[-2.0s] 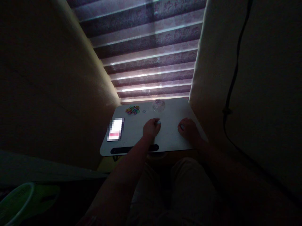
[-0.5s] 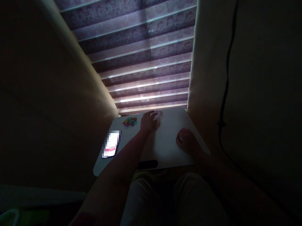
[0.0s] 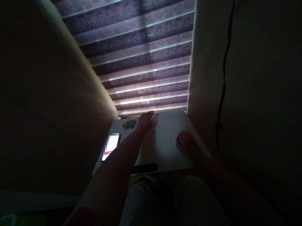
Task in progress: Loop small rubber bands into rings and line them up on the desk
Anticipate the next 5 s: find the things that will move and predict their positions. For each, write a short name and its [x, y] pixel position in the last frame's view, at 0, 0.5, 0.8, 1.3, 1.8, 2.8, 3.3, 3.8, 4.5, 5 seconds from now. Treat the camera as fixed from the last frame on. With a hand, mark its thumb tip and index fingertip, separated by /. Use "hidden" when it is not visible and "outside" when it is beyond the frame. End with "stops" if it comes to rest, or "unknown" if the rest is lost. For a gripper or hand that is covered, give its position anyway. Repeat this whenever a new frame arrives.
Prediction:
left hand: [152, 121]/[154, 113] [141, 131]/[142, 124] [144, 130]/[145, 127] [142, 132]/[141, 129] [139, 130]/[136, 126] [131, 129]/[131, 126] [131, 126]/[132, 124] [130, 125]/[131, 125] [131, 125]/[130, 127] [134, 126]/[132, 128]

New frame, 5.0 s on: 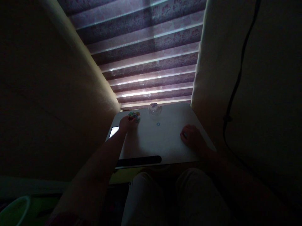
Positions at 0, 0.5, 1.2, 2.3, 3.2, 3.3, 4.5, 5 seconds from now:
green rubber band: [131, 117] [151, 133] [163, 139] stops
left hand: [136, 119]/[134, 120] [152, 135]/[151, 133] [163, 142]/[163, 139] [162, 141]/[164, 139] [162, 143]/[165, 137] [162, 143]/[165, 137] [162, 141]/[162, 139] [162, 141]/[162, 141]
right hand: [183, 134]/[183, 135] [181, 136]/[181, 137] [165, 140]/[165, 141] [165, 139]/[167, 143] [165, 140]/[168, 144] [165, 140]/[168, 145] [165, 141]/[164, 141] [165, 141]/[167, 142]

